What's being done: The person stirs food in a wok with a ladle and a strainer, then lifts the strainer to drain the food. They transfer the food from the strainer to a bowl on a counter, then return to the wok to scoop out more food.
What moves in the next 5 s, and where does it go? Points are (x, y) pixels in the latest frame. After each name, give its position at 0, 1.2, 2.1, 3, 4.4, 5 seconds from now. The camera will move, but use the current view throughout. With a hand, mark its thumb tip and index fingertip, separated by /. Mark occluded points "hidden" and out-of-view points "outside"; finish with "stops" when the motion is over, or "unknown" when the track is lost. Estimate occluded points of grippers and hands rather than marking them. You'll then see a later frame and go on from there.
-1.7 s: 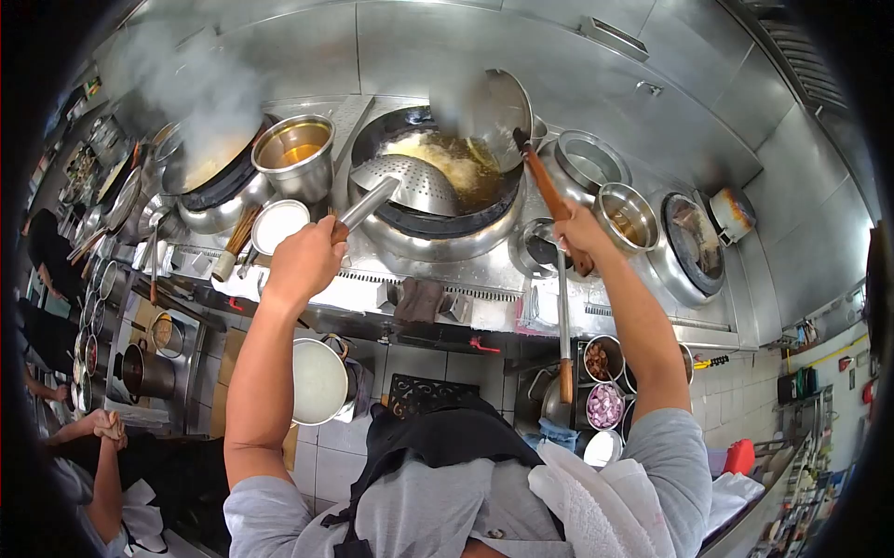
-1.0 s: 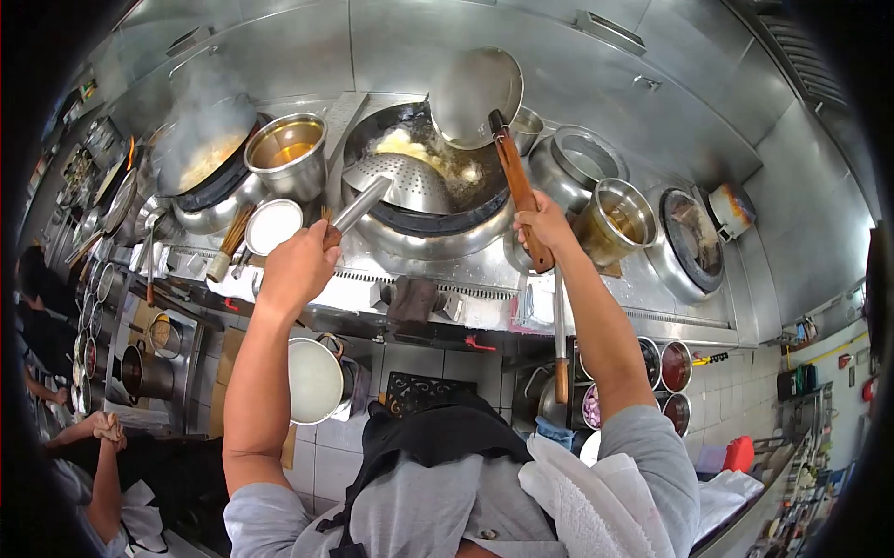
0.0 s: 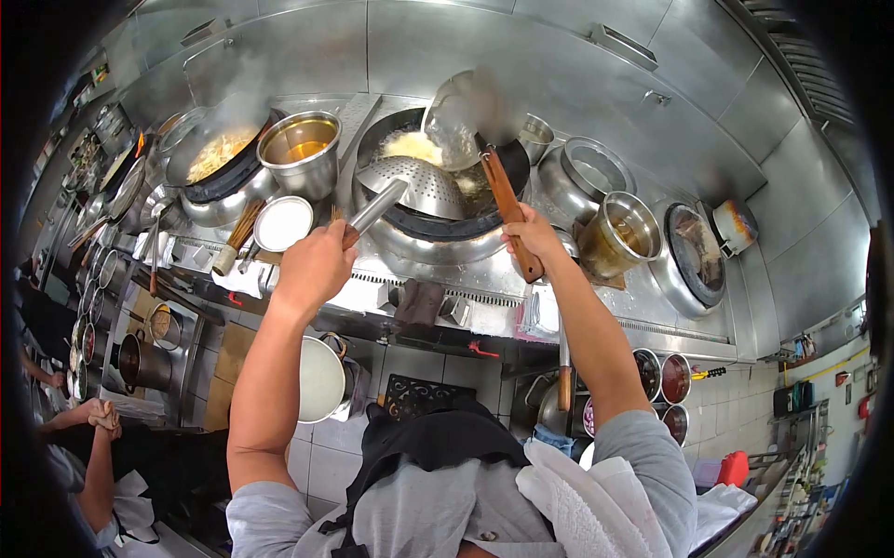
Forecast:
perforated steel skimmer with wooden grip: (402, 187) (436, 189) (423, 190) (415, 190) (413, 188) (420, 189)
fine mesh strainer with long wooden handle: (472, 134) (645, 229) (530, 97) (476, 117) (495, 137) (471, 144)
left hand: (352, 252)/(341, 231) (401, 282)/(386, 248) (399, 283)/(382, 247) (379, 272)/(373, 239) (365, 265)/(359, 234) (369, 263)/(365, 232)
right hand: (503, 229)/(501, 212) (621, 301)/(623, 300) (572, 228)/(573, 188) (554, 214)/(543, 179) (628, 220)/(602, 184) (578, 252)/(565, 214)

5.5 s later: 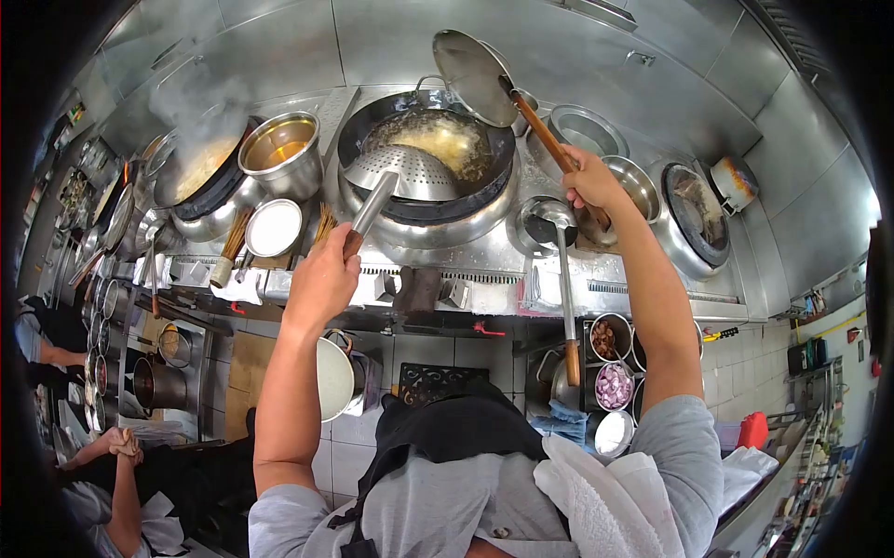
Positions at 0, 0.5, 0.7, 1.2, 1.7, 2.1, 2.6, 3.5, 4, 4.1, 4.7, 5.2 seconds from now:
fine mesh strainer with long wooden handle: (490, 88) (468, 118) (463, 122) (485, 88) (401, 99) (443, 106) (494, 101) (447, 88) (402, 110) (418, 109) (500, 92) (463, 109)
right hand: (561, 183)/(556, 148) (527, 208)/(519, 185) (512, 202)/(505, 182) (529, 184)/(529, 152) (511, 191)/(496, 155) (534, 202)/(523, 167) (554, 195)/(553, 162) (511, 189)/(508, 156) (505, 192)/(494, 160) (518, 196)/(505, 164) (562, 190)/(558, 157) (511, 198)/(509, 171)

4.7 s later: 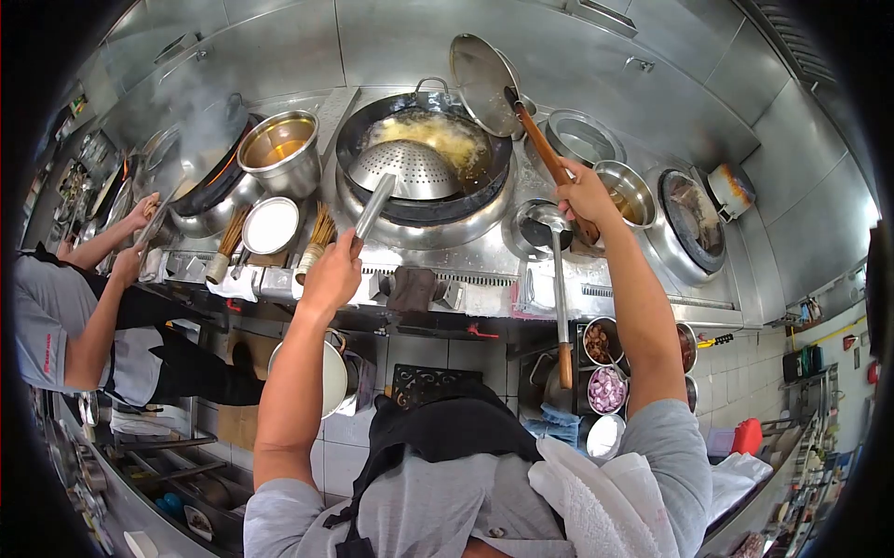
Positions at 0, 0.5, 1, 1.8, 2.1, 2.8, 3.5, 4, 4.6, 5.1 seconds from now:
fine mesh strainer with long wooden handle: (497, 95) (462, 112) (432, 78) (461, 96) (490, 102) (480, 99) (631, 197) (620, 124) (625, 133) (630, 193)
left hand: (357, 260)/(351, 230) (354, 263)/(345, 232) (358, 264)/(348, 234) (388, 272)/(374, 237) (393, 282)/(374, 244) (397, 296)/(369, 260) (398, 316)/(371, 285) (409, 372)/(395, 349) (361, 466)/(356, 464) (370, 396)/(367, 396)
right hand: (557, 193)/(554, 160) (506, 200)/(505, 173) (501, 179)/(499, 147) (534, 190)/(527, 157) (543, 196)/(541, 165) (513, 197)/(517, 170) (616, 270)/(616, 258) (603, 232)/(613, 205) (588, 216)/(597, 202) (645, 293)/(663, 280)

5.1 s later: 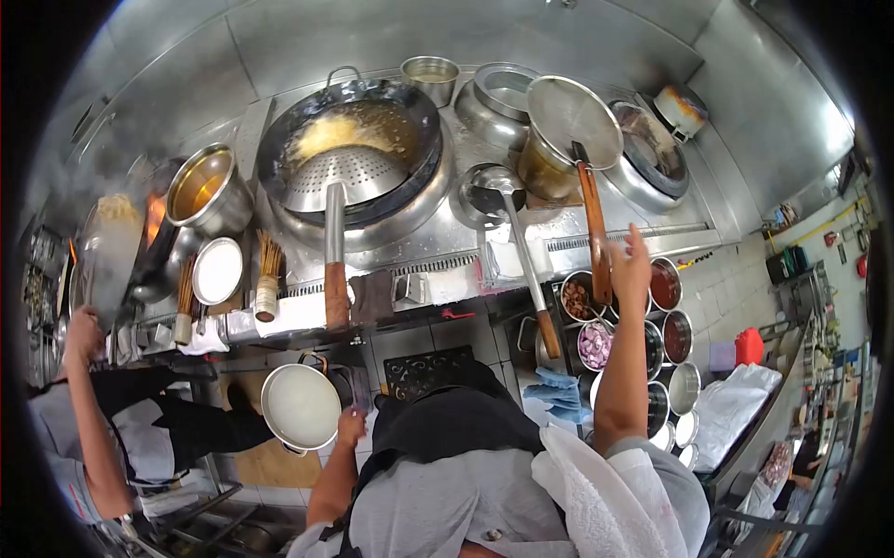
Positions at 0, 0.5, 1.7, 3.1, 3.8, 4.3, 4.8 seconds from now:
perforated steel skimmer with wooden grip: (338, 183) (338, 183) (338, 183) (338, 183) (337, 157) (326, 134) (316, 139)
long steel ladle with wooden grip: (524, 247) (524, 247) (524, 247) (524, 247) (523, 238) (426, 243) (383, 236)
left hand: (366, 408)/(363, 409) (393, 422)/(384, 418) (394, 492)/(391, 493) (379, 486)/(381, 484) (310, 244)/(296, 223) (282, 172)/(263, 195) (265, 186)/(253, 195)
right hand: (616, 243)/(632, 225) (465, 387)/(459, 372) (486, 436)/(487, 429) (544, 378)/(534, 383) (534, 325)/(542, 294) (518, 343)/(499, 296) (442, 320)/(432, 277)

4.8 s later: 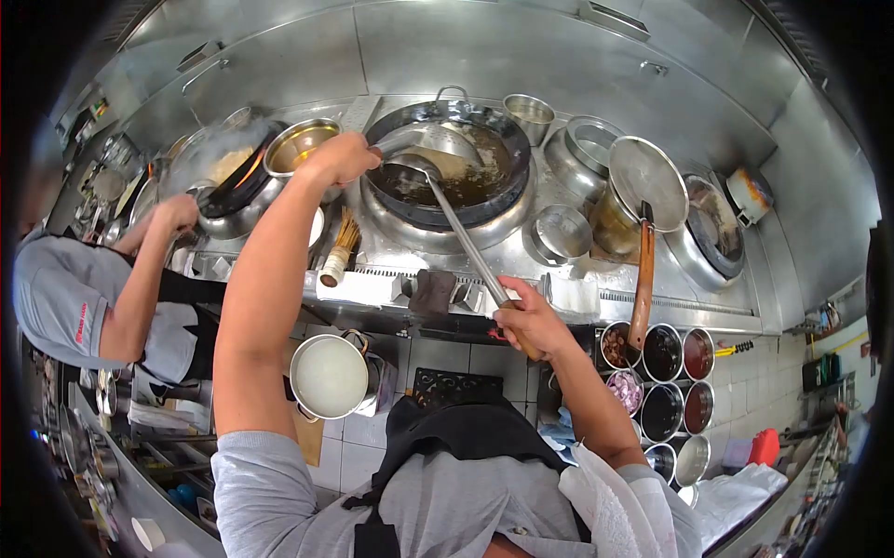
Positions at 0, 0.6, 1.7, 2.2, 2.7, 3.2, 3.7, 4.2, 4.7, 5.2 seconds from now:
perforated steel skimmer with wooden grip: (422, 141) (423, 165) (406, 177) (394, 173) (397, 171) (405, 172) (407, 172) (414, 169) (400, 167) (404, 172)
fine mesh strainer with long wooden handle: (647, 197) (647, 197) (648, 195) (536, 89) (467, 117) (483, 94) (471, 119) (522, 103) (504, 115) (484, 127)
long steel ladle with wooden grip: (461, 237) (586, 259) (568, 288) stops
left hand: (376, 161)/(362, 166) (378, 227)/(367, 212) (360, 250)/(352, 222) (341, 240)/(334, 211) (338, 238)/(331, 209) (362, 239)/(349, 214) (367, 246)/(354, 219) (379, 242)/(368, 213) (356, 236)/(347, 208) (357, 245)/(348, 218)
right hand: (495, 317)/(496, 280) (586, 363)/(601, 325) (646, 282)/(644, 279) (600, 187)/(594, 162) (545, 200)/(536, 173) (572, 216)/(569, 183) (545, 221)/(545, 190) (578, 206)/(579, 179) (566, 214)/(566, 188) (540, 226)/(537, 199)

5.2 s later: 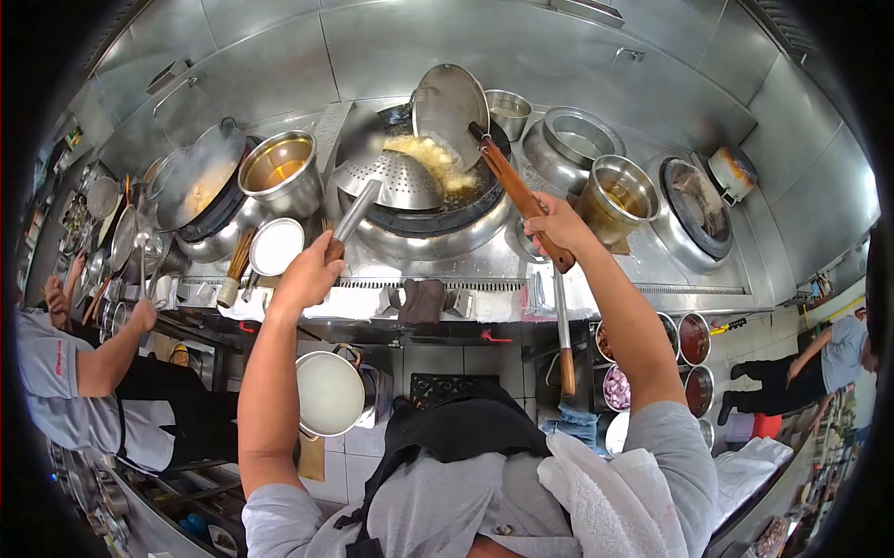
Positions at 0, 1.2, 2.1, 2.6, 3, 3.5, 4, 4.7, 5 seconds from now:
perforated steel skimmer with wooden grip: (381, 180) (396, 190) stops
fine mesh strainer with long wooden handle: (461, 127) (451, 111) (441, 128) (455, 127) (414, 123) (441, 121) (456, 110) (447, 126) (401, 126)
left hand: (340, 264)/(328, 236) (362, 278)/(345, 247) (359, 272)/(344, 244) (359, 277)/(343, 247) (357, 274)/(344, 247) (363, 274)/(346, 244) (365, 269)/(348, 240) (366, 277)/(351, 246) (370, 279)/(353, 248)
right hand: (527, 227)/(522, 199) (551, 202)/(542, 173) (579, 144)/(544, 126) (603, 183)/(581, 146) (527, 184)/(511, 155) (543, 197)/(533, 167) (575, 206)/(569, 171) (552, 220)/(545, 185) (520, 205)/(510, 174)

